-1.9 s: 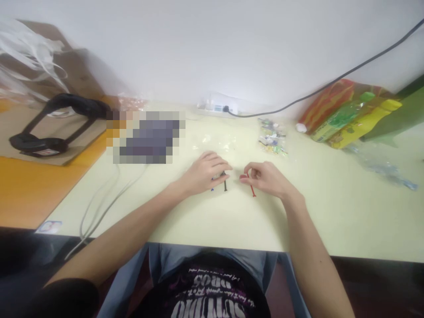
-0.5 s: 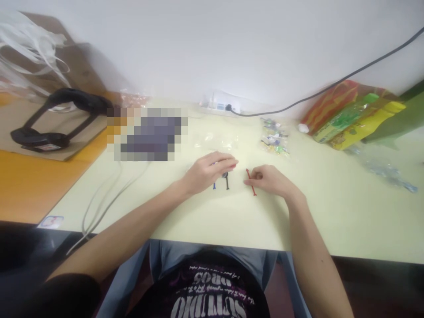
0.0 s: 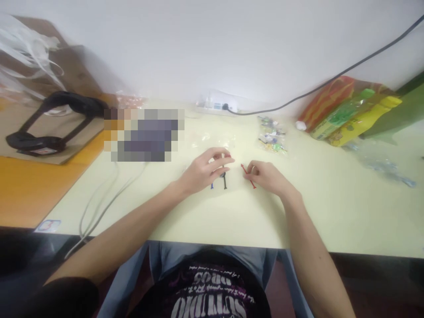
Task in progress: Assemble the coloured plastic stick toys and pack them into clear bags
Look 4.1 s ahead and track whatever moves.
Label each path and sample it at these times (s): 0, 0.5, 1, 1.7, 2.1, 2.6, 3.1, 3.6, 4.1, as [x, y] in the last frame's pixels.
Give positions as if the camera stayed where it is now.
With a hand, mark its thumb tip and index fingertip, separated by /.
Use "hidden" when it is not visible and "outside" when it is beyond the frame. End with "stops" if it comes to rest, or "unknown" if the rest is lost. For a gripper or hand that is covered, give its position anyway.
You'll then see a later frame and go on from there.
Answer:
red plastic stick toy: [248, 176] [249, 172] [243, 164] [234, 167] stops
right hand: [246, 177]/[250, 178] [250, 171]/[251, 174] [240, 161]/[242, 163] [235, 166]/[234, 167] [235, 167]/[235, 168] stops

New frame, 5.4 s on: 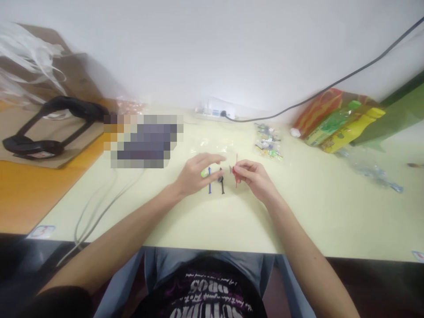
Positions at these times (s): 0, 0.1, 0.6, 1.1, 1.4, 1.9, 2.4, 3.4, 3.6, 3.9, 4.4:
red plastic stick toy: [236, 171] [236, 173] [231, 178] [231, 177] [231, 177] [233, 175] [242, 177] [240, 176] [243, 178] [237, 174] [237, 174]
green plastic stick toy: [203, 174] [203, 174] [203, 174] hidden hidden hidden hidden hidden [222, 179] stops
yellow plastic stick toy: hidden [193, 180] [193, 180] hidden hidden hidden hidden hidden [218, 177] stops
white plastic stick toy: [185, 177] [185, 177] [185, 177] [185, 177] [182, 182] [199, 182] [210, 186] [209, 184] [207, 179] [239, 156] [248, 154]
left hand: [222, 174]/[226, 162] [208, 156]/[212, 150] [196, 152]/[197, 145] [195, 149]/[196, 142] [187, 142]/[190, 136] [204, 154]/[203, 137] [208, 164]/[208, 150] [202, 157]/[203, 141] [200, 155]/[203, 140] [197, 150]/[198, 137] [195, 147]/[196, 145]
right hand: [234, 169]/[234, 172] [232, 169]/[236, 172] [231, 169]/[234, 171] [185, 190]/[186, 176] [179, 187]/[185, 176] [201, 184]/[199, 180] [210, 185]/[204, 180] [205, 183]/[207, 181] [201, 179]/[206, 174] [243, 148]/[241, 150] [252, 144]/[247, 148]

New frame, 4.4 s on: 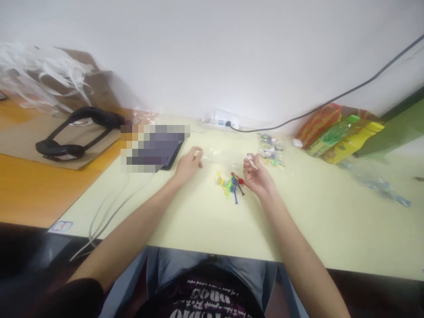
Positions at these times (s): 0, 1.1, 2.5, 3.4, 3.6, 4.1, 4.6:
right hand: [255, 153]/[251, 156] [241, 162]/[240, 161] [246, 159]/[245, 160] [246, 162]/[251, 161] [245, 163]/[246, 157] [243, 163]/[240, 163] [243, 164]/[240, 164]

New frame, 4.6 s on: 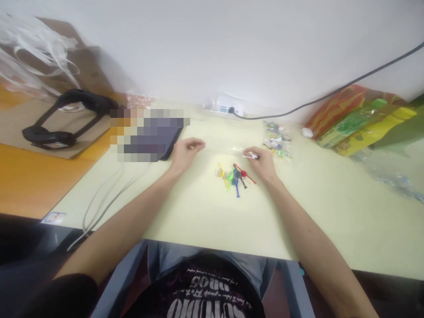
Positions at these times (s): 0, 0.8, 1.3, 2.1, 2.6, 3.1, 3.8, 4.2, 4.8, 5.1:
white plastic stick toy: [253, 155] [254, 155] [254, 156] [252, 159] [253, 158] [253, 159] [254, 158] [251, 159] [233, 172] [234, 171]
left hand: [205, 145]/[204, 145] [206, 144]/[206, 143] [207, 142]/[206, 142] [202, 146]/[207, 144] [209, 147]/[213, 142] [213, 148]/[214, 151] [210, 149]/[211, 150] [209, 151]/[208, 149] [216, 155]/[222, 145] [216, 152]/[221, 151]
right hand: [245, 155]/[243, 155] [247, 154]/[244, 153] [242, 155]/[246, 143] [244, 154]/[241, 154] [248, 152]/[244, 151] [248, 152]/[244, 152] [250, 152]/[248, 151] [247, 154]/[244, 155] [229, 161]/[226, 161] [231, 161]/[228, 158]

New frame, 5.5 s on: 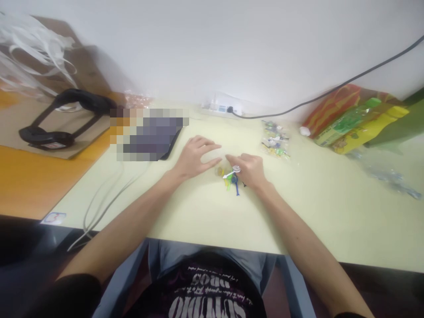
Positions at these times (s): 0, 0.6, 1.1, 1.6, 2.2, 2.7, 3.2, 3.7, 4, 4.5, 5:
white plastic stick toy: [235, 170] [232, 174] [232, 173] [235, 172] [231, 178] [237, 176] [241, 175] [228, 152] [237, 147] [240, 148] [246, 153]
clear plastic bag: [226, 151] [226, 152] [225, 153] [222, 154] [223, 157] [222, 159] [222, 156] [217, 155] stops
left hand: [221, 159]/[222, 149] [223, 165]/[226, 152] [214, 163]/[222, 159] [212, 156]/[213, 159] [218, 157]/[220, 158] [223, 180]/[224, 150] [218, 168]/[221, 138] [212, 162]/[214, 133] [211, 161]/[212, 132] [209, 162]/[210, 135] [212, 164]/[208, 135]
right hand: [234, 162]/[226, 159] [230, 164]/[222, 161] [230, 164]/[222, 161] [233, 165]/[224, 162] [226, 169]/[218, 167] [230, 171]/[219, 166] [224, 183]/[223, 170] [217, 155]/[223, 162] [219, 152]/[221, 155] [240, 148]/[236, 146] [242, 152]/[241, 154]

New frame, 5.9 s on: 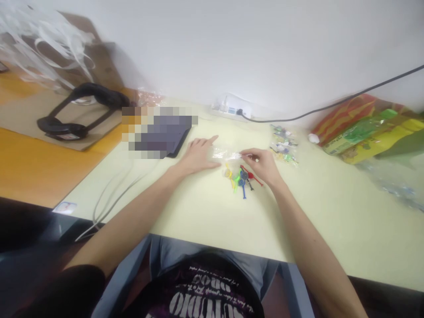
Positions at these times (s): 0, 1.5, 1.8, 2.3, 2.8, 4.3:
yellow plastic stick toy: [230, 174] [230, 174] [230, 174] [230, 174] [222, 170] [222, 157]
white plastic stick toy: [250, 158] [225, 154] [219, 156] [214, 156] stops
clear plastic bag: [225, 155] [218, 154] [217, 157] stops
right hand: [245, 158]/[240, 156] [227, 156]/[222, 156] [220, 159]/[216, 159] [238, 160]/[238, 162] [222, 174]/[222, 172] [226, 157]/[222, 158]

